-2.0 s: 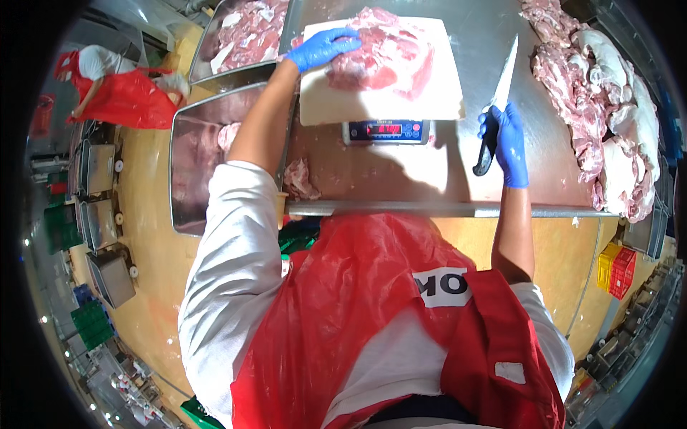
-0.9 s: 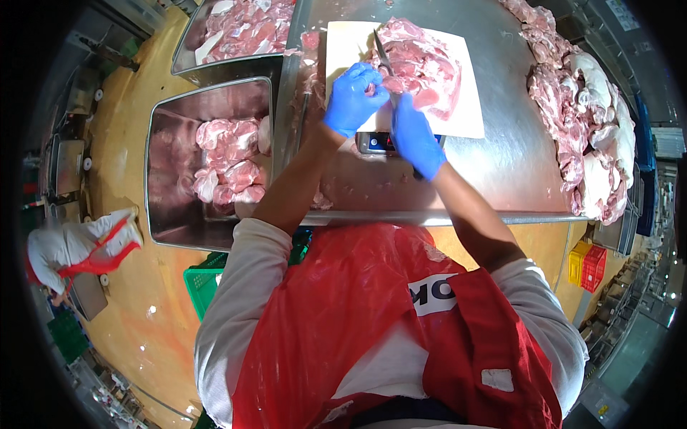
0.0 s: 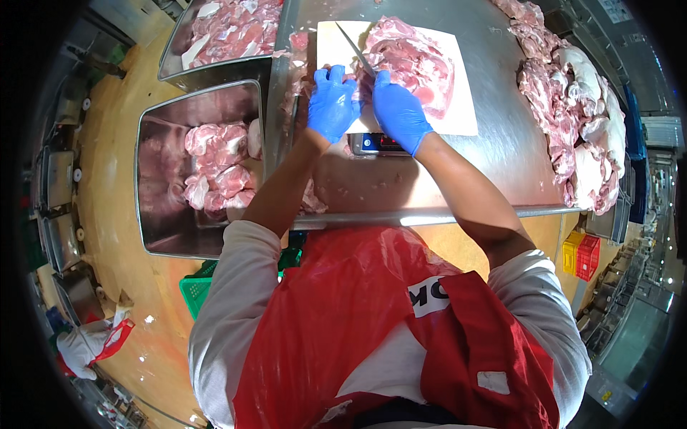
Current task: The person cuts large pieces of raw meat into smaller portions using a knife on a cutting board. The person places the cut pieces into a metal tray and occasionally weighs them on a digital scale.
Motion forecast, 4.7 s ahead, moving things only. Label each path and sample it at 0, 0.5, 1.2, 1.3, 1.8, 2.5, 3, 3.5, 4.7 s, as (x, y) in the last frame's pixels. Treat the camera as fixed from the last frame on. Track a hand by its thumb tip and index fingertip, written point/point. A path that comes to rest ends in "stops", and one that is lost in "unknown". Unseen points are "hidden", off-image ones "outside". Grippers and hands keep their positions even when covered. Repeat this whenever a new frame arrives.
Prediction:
black-handled knife: (370, 72) (435, 154) (447, 162) (463, 152) (466, 97) (421, 141) (386, 153) (463, 108) (395, 129)
small meat trimming: (352, 86) (351, 96) (232, 3) hidden hidden hidden hidden hidden hidden
small meat trimming: hidden hidden hidden hidden hidden (383, 104) (316, 22) hidden hidden
left hand: (356, 97)/(352, 85) (332, 100)/(332, 95) (216, 6)/(214, 4) outside (392, 101)/(393, 94) (384, 106)/(381, 105) (297, 5)/(302, 9) (371, 44)/(375, 41) (374, 101)/(371, 83)
right hand: (381, 97)/(386, 88) (454, 181)/(454, 169) (458, 183)/(460, 176) (459, 170)/(464, 167) (460, 93)/(454, 98) (430, 156)/(434, 147) (397, 168)/(400, 164) (460, 102)/(453, 99) (383, 117)/(385, 103)

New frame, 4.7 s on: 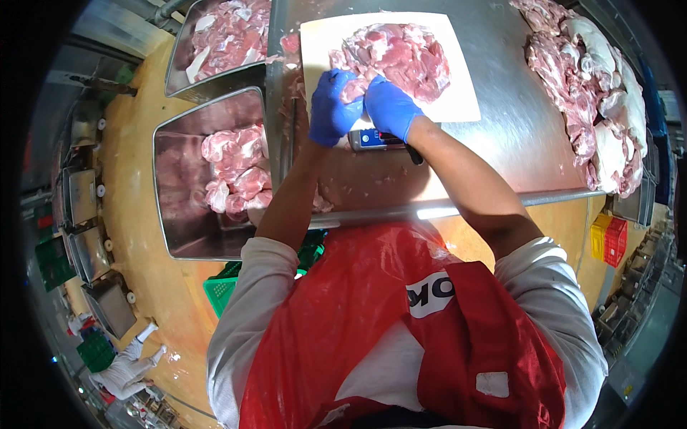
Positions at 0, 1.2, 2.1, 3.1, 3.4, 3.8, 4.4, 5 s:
black-handled knife: (391, 120) (374, 92) (477, 124) (370, 81) (427, 154) (360, 78) (442, 146) (353, 90)
rounded boneless cut of meat: (394, 61) (400, 68) (404, 80) (407, 65) (399, 69) stops
small meat trimming: hidden hidden hidden (353, 89) (336, 87) (341, 85) outside hidden
left hand: (362, 95)/(356, 77) (335, 116)/(334, 101) (333, 61)/(334, 27) (357, 96)/(351, 93) (326, 88)/(323, 81) (327, 94)/(324, 91) outside (321, 89)/(310, 82)
right hand: (376, 110)/(377, 94) (376, 104)/(377, 96) (469, 124)/(464, 122) (374, 103)/(381, 94) (441, 174)/(444, 167) (363, 102)/(370, 89) (449, 179)/(455, 168) (362, 125)/(365, 114)

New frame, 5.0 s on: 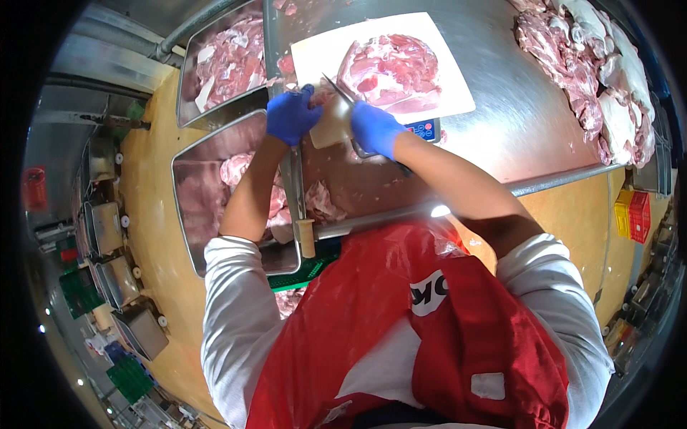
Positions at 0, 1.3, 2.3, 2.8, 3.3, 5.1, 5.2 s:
black-handled knife: (350, 101) (496, 102) (453, 71) (423, 152) (242, 120) (650, 111) (650, 108)
rounded boneless cut of meat: (390, 73) (389, 74) (373, 80) (355, 134) (213, 192) hidden hidden
left hand: (319, 104)/(308, 99) (345, 59)/(325, 51) (325, 76)/(332, 73) (324, 150)/(309, 120) (167, 211)/(159, 214) (615, 65)/(606, 47) (621, 67)/(609, 47)
right hand: (363, 133)/(365, 123) (492, 99)/(485, 104) (449, 58)/(438, 63) (397, 109)/(383, 107) (232, 113)/(235, 118) (646, 110)/(641, 109) (649, 106)/(644, 106)

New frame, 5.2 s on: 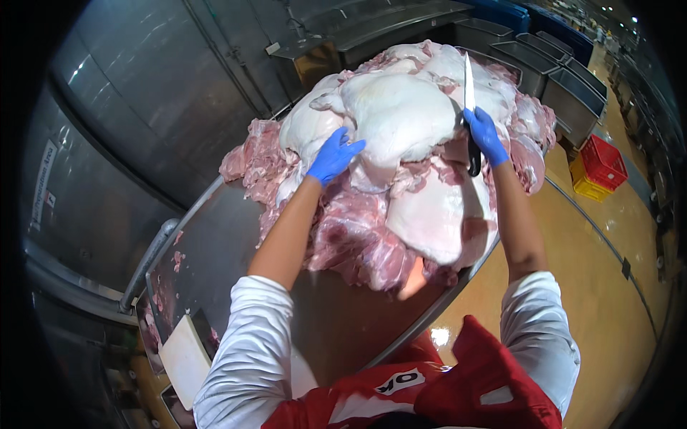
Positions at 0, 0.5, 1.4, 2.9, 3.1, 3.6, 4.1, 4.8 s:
black-handled knife: (470, 112) (430, 85) (286, 268) (312, 300) (302, 303) (335, 309) (371, 298) (255, 254)
large skin-on slab of meat: (399, 118) (401, 119) (325, 210) (257, 317) (256, 316) (265, 308) (292, 319) (281, 321)
left hand: (360, 150)/(342, 136) (399, 146)/(358, 121) (319, 276)/(319, 261) (258, 338)/(237, 329) (262, 343)/(239, 335) (292, 349)/(270, 347) (261, 349)/(242, 336) (319, 363)/(299, 359)
right hand: (463, 115)/(460, 123) (421, 84)/(422, 92) (280, 271)/(289, 267) (307, 306)/(308, 303) (299, 309)/(301, 308) (329, 307)/(332, 313) (361, 285)/(363, 291) (251, 254)/(258, 250)

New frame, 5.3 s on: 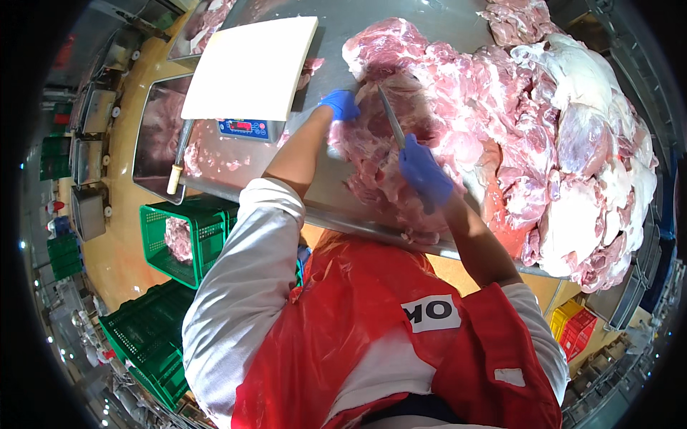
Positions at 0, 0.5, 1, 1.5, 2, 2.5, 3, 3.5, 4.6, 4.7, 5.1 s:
black-handled knife: (401, 142) (386, 125) (389, 139) (410, 246) (369, 158) (364, 200) (437, 218) (485, 187) (426, 179) (419, 156) (464, 91)
large skin-on slab of meat: (410, 120) (420, 114) (411, 114) (412, 131) (412, 131) (412, 131) (412, 131) (412, 131) (403, 116) (410, 108) (405, 94)
meaty shank bone: (360, 148) (371, 150) (351, 155) (342, 181) (336, 195) (337, 254) (188, 306) (137, 47) hidden hidden hidden
left hand: (358, 109)/(355, 104) (368, 117)/(366, 116) (349, 132)/(349, 125) (333, 171)/(332, 153) (320, 181)/(321, 169) (307, 232)/(302, 227) (107, 282)/(103, 275) unknown
right hand: (405, 149)/(409, 146) (389, 133)/(393, 129) (400, 157)/(404, 153) (421, 266)/(424, 260) (368, 184)/(374, 181) (382, 221)/(381, 219) (432, 233)/(430, 231) (479, 194)/(478, 199) (426, 185)/(415, 181) (416, 158)/(403, 152) (455, 96)/(446, 94)

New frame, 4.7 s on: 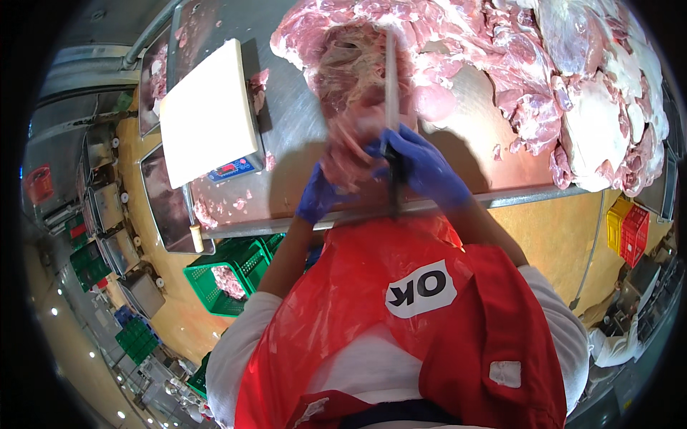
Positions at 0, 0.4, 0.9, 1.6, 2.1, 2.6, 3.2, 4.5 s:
black-handled knife: (392, 129) (413, 33) (402, 90) (388, 106) (418, 71) (384, 73) (345, 74) (445, 105)
large skin-on slab of meat: (360, 84) (353, 68) (346, 53) (352, 49) (346, 45) (349, 39) stops
fatty flap of meat: hidden hidden hidden hidden (347, 100) (363, 98) (342, 94) hidden
left hand: (328, 161)/(334, 146) (343, 111)/(307, 84) (305, 83)/(283, 61) (304, 65)/(267, 63) (389, 86)/(361, 72) (366, 86)/(365, 84) (331, 73)/(344, 70) (73, 111)/(79, 96)
right hand: (390, 132)/(374, 132) (407, 42)/(398, 44) (397, 85)/(393, 89) (385, 111)/(380, 109) (422, 83)/(424, 83) (397, 88)/(398, 85) (359, 88)/(355, 84) (448, 129)/(451, 123)

